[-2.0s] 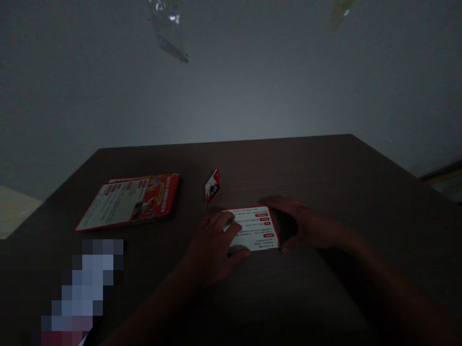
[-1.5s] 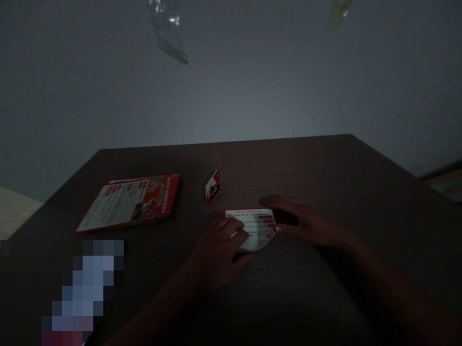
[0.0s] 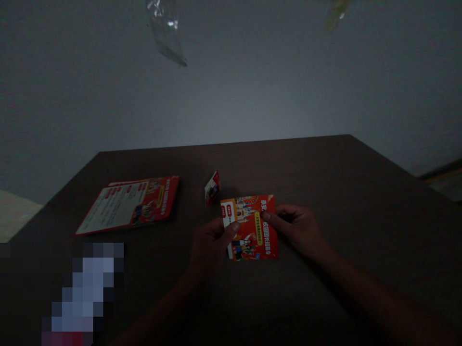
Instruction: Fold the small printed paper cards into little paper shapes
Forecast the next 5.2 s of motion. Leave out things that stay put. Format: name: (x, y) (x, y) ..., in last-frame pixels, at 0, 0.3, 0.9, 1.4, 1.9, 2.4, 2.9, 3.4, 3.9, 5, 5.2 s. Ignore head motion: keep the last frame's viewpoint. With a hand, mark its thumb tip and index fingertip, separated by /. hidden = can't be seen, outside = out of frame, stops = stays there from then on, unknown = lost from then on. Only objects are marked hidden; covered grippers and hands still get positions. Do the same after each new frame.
red and white printed paper card: (250, 228) (250, 227) (250, 232) (252, 231) (256, 235) stops
left hand: (241, 224)/(242, 223) (240, 224)/(242, 224) (236, 219)/(238, 222) (235, 220)/(238, 223) (236, 231)/(234, 217) (235, 234)/(236, 231) (237, 234)/(241, 232) (236, 235)/(236, 223) (242, 259)/(233, 213) (251, 276)/(252, 240) (250, 270)/(253, 253)
right hand: (264, 217)/(264, 219) (264, 218)/(264, 219) (263, 219)/(264, 219) (264, 216)/(264, 217) (261, 216)/(264, 221) (260, 232)/(254, 219) (255, 236)/(248, 222) (255, 235)/(250, 221) (255, 235)/(250, 221) (256, 232)/(250, 221) (258, 229)/(250, 221)

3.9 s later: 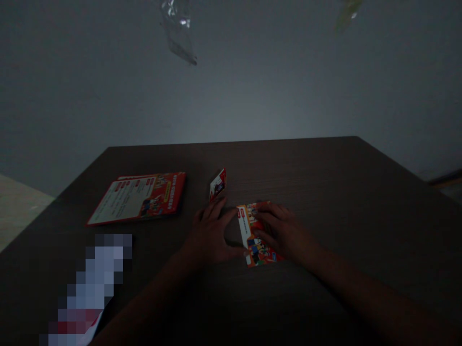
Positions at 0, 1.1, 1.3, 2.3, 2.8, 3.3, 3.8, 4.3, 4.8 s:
red and white printed paper card: (263, 233) (263, 233) (262, 230) (262, 221) (274, 223) (270, 236) (264, 233) (255, 228) (260, 219)
left hand: (246, 254)/(237, 210) (255, 271)/(256, 236) (253, 265)/(257, 249) (245, 241)/(245, 228) (238, 232)/(242, 226) (243, 238)/(249, 234) (245, 245)/(247, 245) (248, 249)/(247, 245) (244, 237)/(249, 234)
right hand: (259, 232)/(254, 218) (260, 229)/(254, 218) (262, 226)/(255, 218) (275, 232)/(266, 225) (281, 204)/(273, 206) (270, 213)/(265, 219) (271, 214)/(266, 203) (273, 213)/(269, 203) (284, 207)/(278, 205)

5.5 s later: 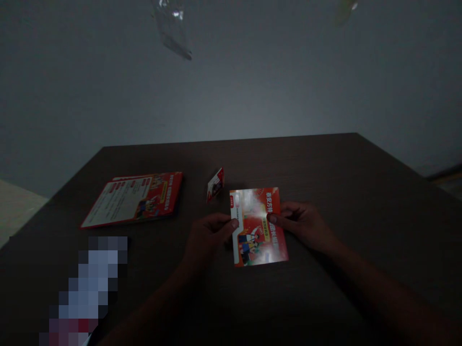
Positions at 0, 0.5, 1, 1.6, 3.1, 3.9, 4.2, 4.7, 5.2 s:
red and white printed paper card: (258, 226) (261, 231) (262, 222) (258, 208) (264, 211) (260, 212) stops
left hand: (239, 223)/(238, 225) (236, 224)/(235, 228) (233, 232)/(244, 228) (234, 226)/(234, 234) (233, 224)/(236, 226) (232, 221)/(235, 224) (232, 221)/(234, 225) (233, 222)/(235, 225) (232, 221)/(234, 229)
right hand: (272, 220)/(267, 215) (275, 221)/(268, 214) (276, 217)/(270, 214) (279, 219)/(276, 216) (279, 222)/(276, 234) (282, 222)/(286, 242) (281, 222)/(284, 239) (281, 221)/(286, 241) (282, 221)/(286, 243)

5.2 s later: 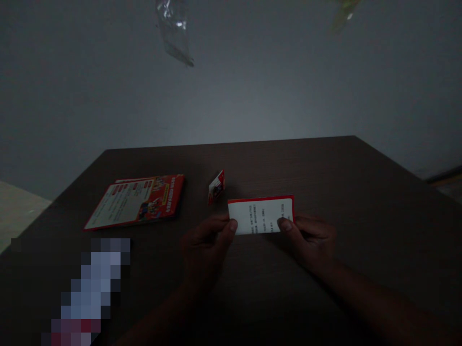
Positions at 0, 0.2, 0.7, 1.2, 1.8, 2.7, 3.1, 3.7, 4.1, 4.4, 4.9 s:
red and white printed paper card: (261, 215) (261, 216) (256, 221) stops
left hand: (234, 224)/(235, 231) (234, 225)/(233, 237) (228, 216)/(230, 218) stops

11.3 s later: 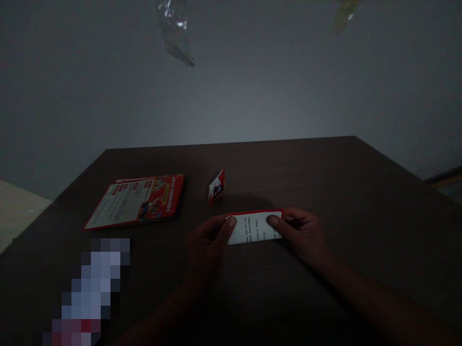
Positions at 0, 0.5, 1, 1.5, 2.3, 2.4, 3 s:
red and white printed paper card: (254, 227) (254, 228) (261, 248) (264, 257) (255, 255) (253, 253) (252, 248)
left hand: (234, 220)/(237, 222) (233, 220)/(237, 222) (251, 235)/(256, 242) (256, 247)/(258, 257) (258, 242)/(257, 242) (258, 241)/(256, 241) (252, 237)/(250, 239)
right hand: (270, 220)/(270, 222) (271, 220)/(270, 223) (262, 237)/(257, 235) (269, 251)/(262, 248) (272, 236)/(271, 238) (273, 235)/(272, 238) (275, 233)/(275, 236)

